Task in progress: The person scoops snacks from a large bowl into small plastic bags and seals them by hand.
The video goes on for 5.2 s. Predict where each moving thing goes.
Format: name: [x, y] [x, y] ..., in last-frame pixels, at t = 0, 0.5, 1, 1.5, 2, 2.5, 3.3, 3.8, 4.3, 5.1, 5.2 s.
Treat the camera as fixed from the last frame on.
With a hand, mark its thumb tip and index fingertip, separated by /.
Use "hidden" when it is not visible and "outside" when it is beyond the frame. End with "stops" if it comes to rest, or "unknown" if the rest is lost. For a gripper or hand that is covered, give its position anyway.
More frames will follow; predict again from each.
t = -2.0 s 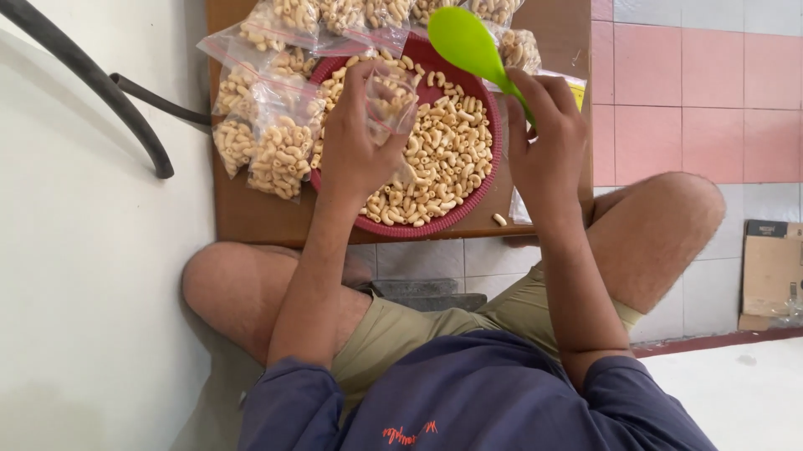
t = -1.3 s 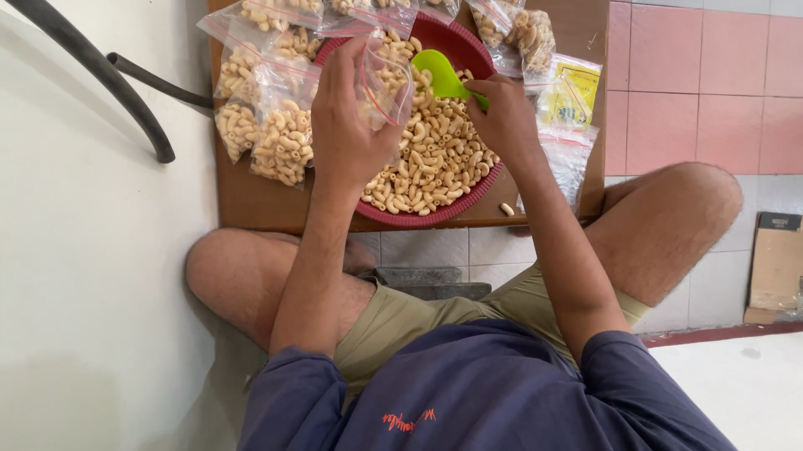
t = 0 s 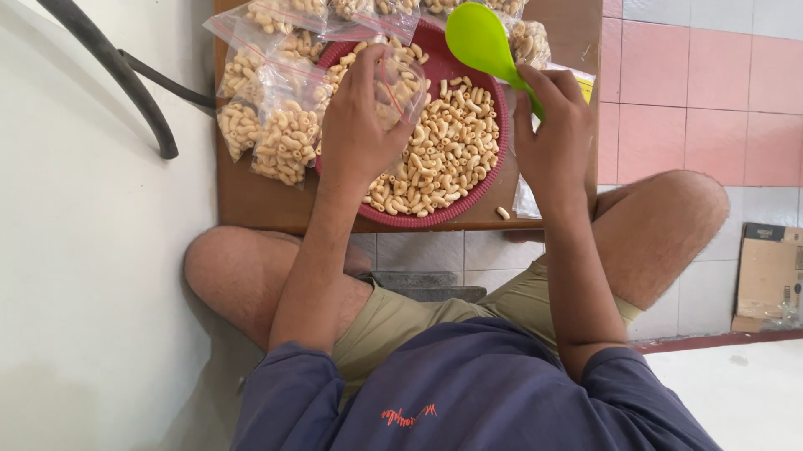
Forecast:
green plastic scoop: [488, 50] [437, 61] [455, 66] [448, 66] [448, 56] [481, 51] [447, 90] [466, 56] [475, 44] [459, 62] [464, 52]
left hand: [423, 99]/[390, 54] [411, 91]/[377, 46] [419, 95]/[386, 57] [423, 94]/[381, 50] [425, 95]/[380, 47] [424, 94]/[383, 49] [420, 92]/[376, 43] [426, 96]/[388, 52] [423, 96]/[380, 48] [421, 99]/[379, 51] [422, 102]/[383, 56]
right hand: [524, 91]/[521, 63] [464, 85]/[457, 70] [486, 97]/[481, 71] [497, 110]/[486, 76] [506, 107]/[494, 73] [523, 97]/[514, 65] [480, 114]/[467, 95] [506, 100]/[499, 72] [508, 87]/[506, 55] [494, 96]/[485, 68] [502, 89]/[495, 63]

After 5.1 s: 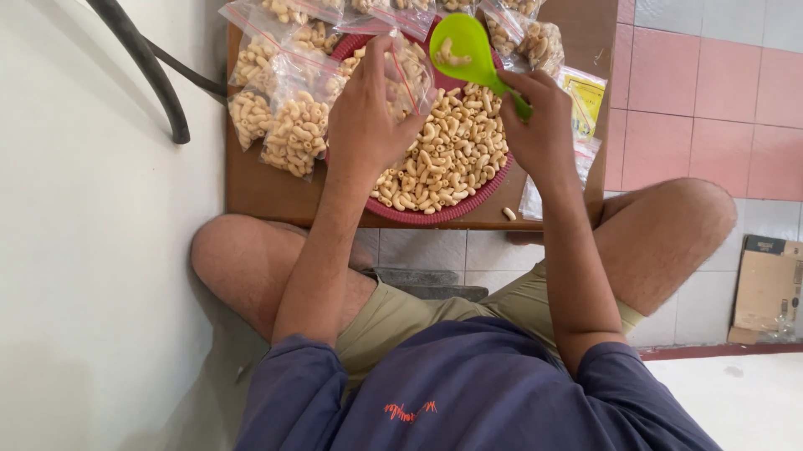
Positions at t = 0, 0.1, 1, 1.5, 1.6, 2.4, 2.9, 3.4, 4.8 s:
green plastic scoop: [473, 60] [479, 50] [451, 65] [485, 60] [492, 51] [495, 41] [479, 64] [450, 84] [418, 94]
clear zip bag of snacks: [408, 78] [408, 79] [385, 75] [401, 81] [407, 83] [411, 85] [370, 73] [385, 71] [402, 119]
left hand: [434, 95]/[394, 46] [435, 98]/[398, 50] [417, 77]/[373, 36] [431, 88]/[388, 40] [437, 93]/[401, 48] [445, 90]/[409, 51] [414, 76]/[369, 43] [400, 80]/[381, 39] [435, 107]/[400, 45]
right hand: [507, 96]/[499, 68] [516, 89]/[510, 62] [481, 91]/[471, 72] [517, 97]/[512, 70] [526, 93]/[523, 63] [536, 91]/[530, 58] [506, 91]/[496, 76] [479, 112]/[470, 94] [427, 118]/[477, 51]

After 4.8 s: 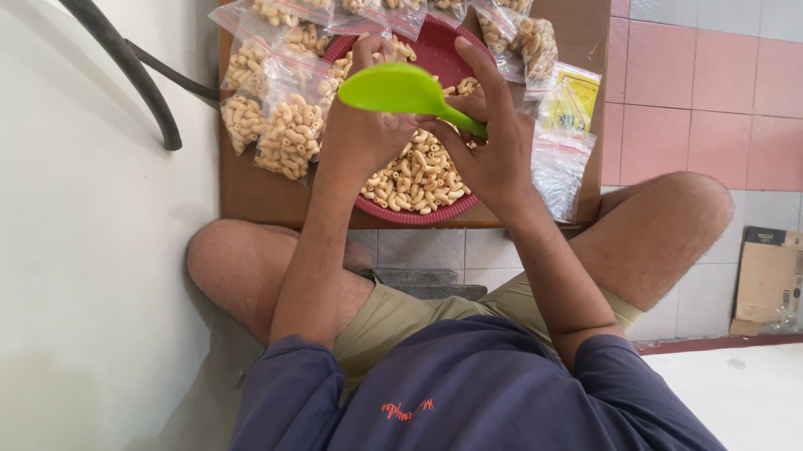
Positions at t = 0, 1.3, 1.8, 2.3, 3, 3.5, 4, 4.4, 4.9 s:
green plastic scoop: [409, 95] [437, 90] [462, 61] [450, 51] [442, 65] [449, 60] [454, 56] [428, 72] [470, 42]
clear zip bag of snacks: [394, 120] [369, 85] [398, 98] [388, 90] [393, 96] [399, 89] [378, 86] [369, 77] [402, 90]
left hand: [427, 107]/[390, 46] [399, 95]/[365, 40] [418, 113]/[394, 71] [418, 104]/[386, 57] [413, 122]/[389, 66] [426, 110]/[391, 58] [405, 88]/[368, 46] [394, 86]/[353, 44] [431, 106]/[399, 66]
right hand: [419, 119]/[466, 51] [463, 115]/[457, 98] [500, 100]/[489, 73] [482, 87]/[476, 63] [466, 99]/[460, 80] [488, 108]/[476, 75] [484, 84]/[476, 65] [451, 98]/[446, 81] [507, 89]/[504, 61]

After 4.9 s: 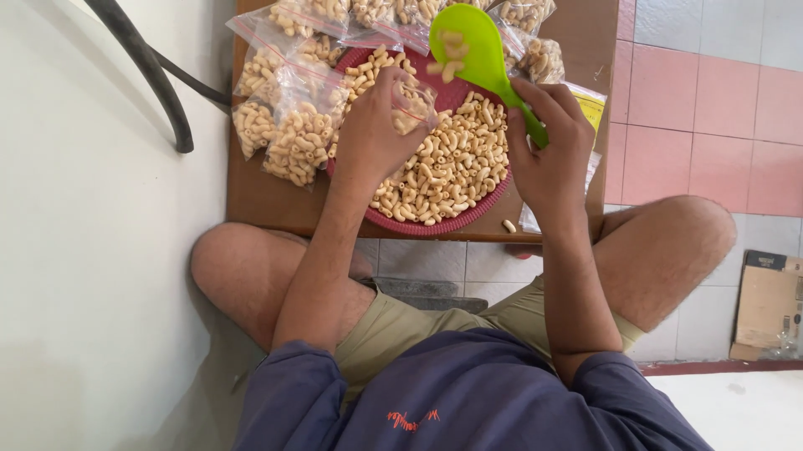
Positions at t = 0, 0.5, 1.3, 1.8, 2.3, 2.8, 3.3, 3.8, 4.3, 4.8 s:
green plastic scoop: [481, 61] [490, 61] [439, 94] [463, 70] [477, 65] [437, 90] [474, 71] [490, 80] [440, 96] [455, 73]
clear zip bag of snacks: [412, 104] [406, 99] [387, 93] [396, 100] [395, 101] [386, 94] [420, 107] [397, 94] [386, 88] [407, 102]
left hand: [439, 121]/[410, 82] [436, 109]/[405, 68] [415, 103]/[387, 52] [420, 114]/[389, 73] [418, 115]/[390, 70] [413, 108]/[381, 66] [447, 116]/[423, 85] [426, 104]/[402, 60] [415, 100]/[388, 61] [434, 114]/[407, 79]
right hand: [514, 108]/[513, 81] [515, 98]/[518, 71] [465, 118]/[457, 103] [495, 105]/[488, 80] [507, 98]/[503, 71] [463, 111]/[455, 97] [515, 110]/[509, 77] [518, 111]/[513, 88] [464, 118]/[458, 104] [502, 114]/[493, 83]

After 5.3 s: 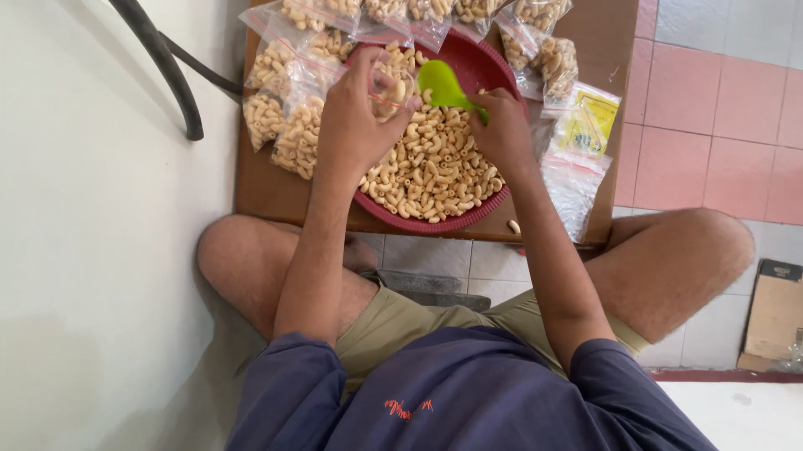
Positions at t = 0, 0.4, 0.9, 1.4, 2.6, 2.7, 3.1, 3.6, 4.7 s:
green plastic scoop: [447, 88] [458, 74] [482, 49] [431, 77] [483, 66] [485, 68] [479, 69] [455, 89] [508, 51]
clear zip bag of snacks: [393, 91] [396, 93] [399, 92] [384, 89] [397, 79] [393, 78] [372, 82] [393, 82] [413, 88]
left hand: [419, 101]/[390, 63] [419, 111]/[394, 74] [426, 107]/[405, 68] [413, 95]/[376, 49] [418, 94]/[401, 50] [421, 87]/[395, 43] [410, 78]/[378, 51] [415, 87]/[391, 43] [438, 97]/[415, 59]
right hand: [473, 113]/[468, 94] [488, 107]/[482, 87] [513, 90]/[512, 64] [449, 94]/[447, 81] [512, 105]/[509, 85] [512, 105]/[509, 86] [502, 100]/[500, 80] [481, 117]/[475, 101] [539, 108]/[540, 78]

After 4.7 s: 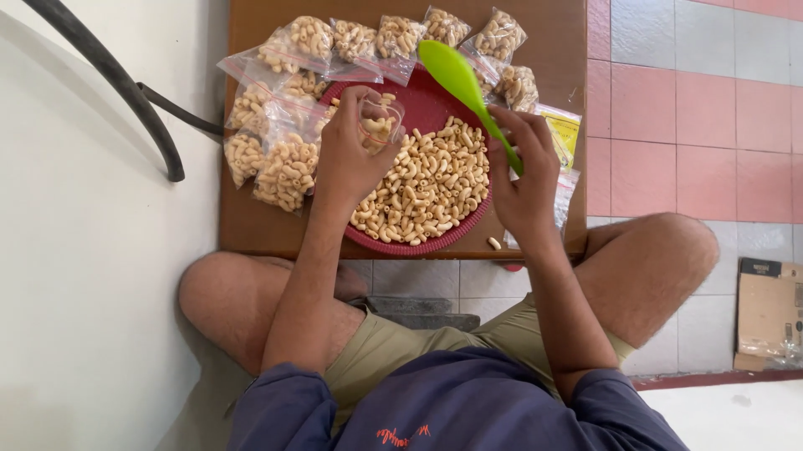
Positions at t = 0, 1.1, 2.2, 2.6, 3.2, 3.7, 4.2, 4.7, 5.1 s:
green plastic scoop: [463, 88] [444, 105] stops
clear zip bag of snacks: [379, 125] [467, 140] [462, 138] [451, 143] [448, 149] stops
left hand: [403, 132]/[379, 100] [507, 129]/[466, 101] [476, 139]/[441, 94] [466, 148]/[442, 113] [457, 160]/[435, 120] [460, 165]/[435, 123] [461, 166]/[433, 124] [450, 168]/[429, 127] [449, 163]/[427, 128]
right hand: [495, 136]/[492, 110] [457, 205]/[458, 134] [465, 169]/[446, 165] [456, 177]/[441, 171] [458, 176]/[442, 163] [465, 163]/[446, 171] [466, 154]/[450, 156] [459, 159]/[453, 164] [466, 149]/[453, 162]

